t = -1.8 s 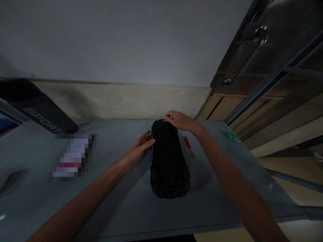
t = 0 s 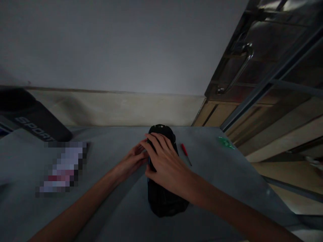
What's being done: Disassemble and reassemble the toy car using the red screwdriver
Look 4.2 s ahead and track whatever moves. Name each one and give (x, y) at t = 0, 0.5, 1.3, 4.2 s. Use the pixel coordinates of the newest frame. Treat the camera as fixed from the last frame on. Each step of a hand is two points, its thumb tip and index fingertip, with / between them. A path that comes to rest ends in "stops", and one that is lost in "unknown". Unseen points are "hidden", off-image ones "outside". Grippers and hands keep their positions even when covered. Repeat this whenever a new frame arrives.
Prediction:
black toy car chassis: (167, 176) (184, 164) (197, 163) hidden
right hand: (149, 162)/(139, 146) (184, 149)/(178, 139) (203, 153)/(198, 148) unknown

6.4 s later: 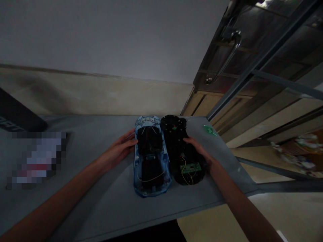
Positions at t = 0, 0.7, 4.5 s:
black toy car chassis: (181, 149) (182, 149) (189, 149)
right hand: (179, 138)/(180, 141) (180, 138)/(178, 139) (190, 139)/(187, 140)

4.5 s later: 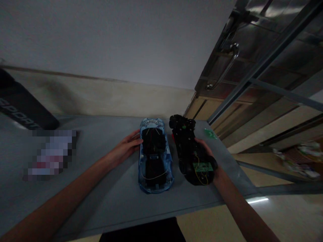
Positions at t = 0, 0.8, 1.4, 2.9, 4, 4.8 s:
black toy car chassis: (191, 150) (214, 160) hidden (156, 154) stops
right hand: (192, 140)/(189, 142) (224, 143)/(201, 140) unknown

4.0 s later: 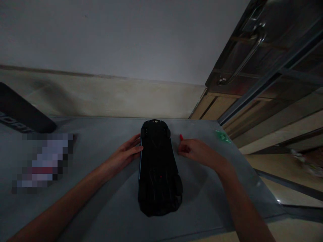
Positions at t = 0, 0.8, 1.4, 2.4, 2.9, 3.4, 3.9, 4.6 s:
right hand: (179, 152)/(178, 154) (180, 153)/(178, 154) (176, 150)/(177, 153) (170, 152)/(175, 157) (167, 151)/(176, 158) (165, 151)/(177, 156) (166, 152)/(177, 156) (193, 148)/(196, 151)

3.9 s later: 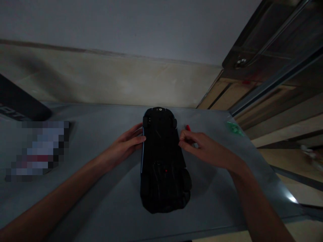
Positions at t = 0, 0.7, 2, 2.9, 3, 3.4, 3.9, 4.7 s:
left hand: (149, 135)/(150, 123) (149, 134)/(149, 123) (147, 137)/(150, 124) (147, 137)/(149, 124) (147, 137)/(150, 124) (147, 137)/(150, 124) (147, 141)/(150, 124) (147, 145)/(149, 124)
right hand: (172, 143)/(184, 149) (201, 140)/(204, 143) (149, 148)/(149, 150) (146, 144)/(145, 147) (146, 144)/(145, 147) (146, 145)/(145, 146) (163, 124)/(163, 127) (187, 126)/(184, 121)

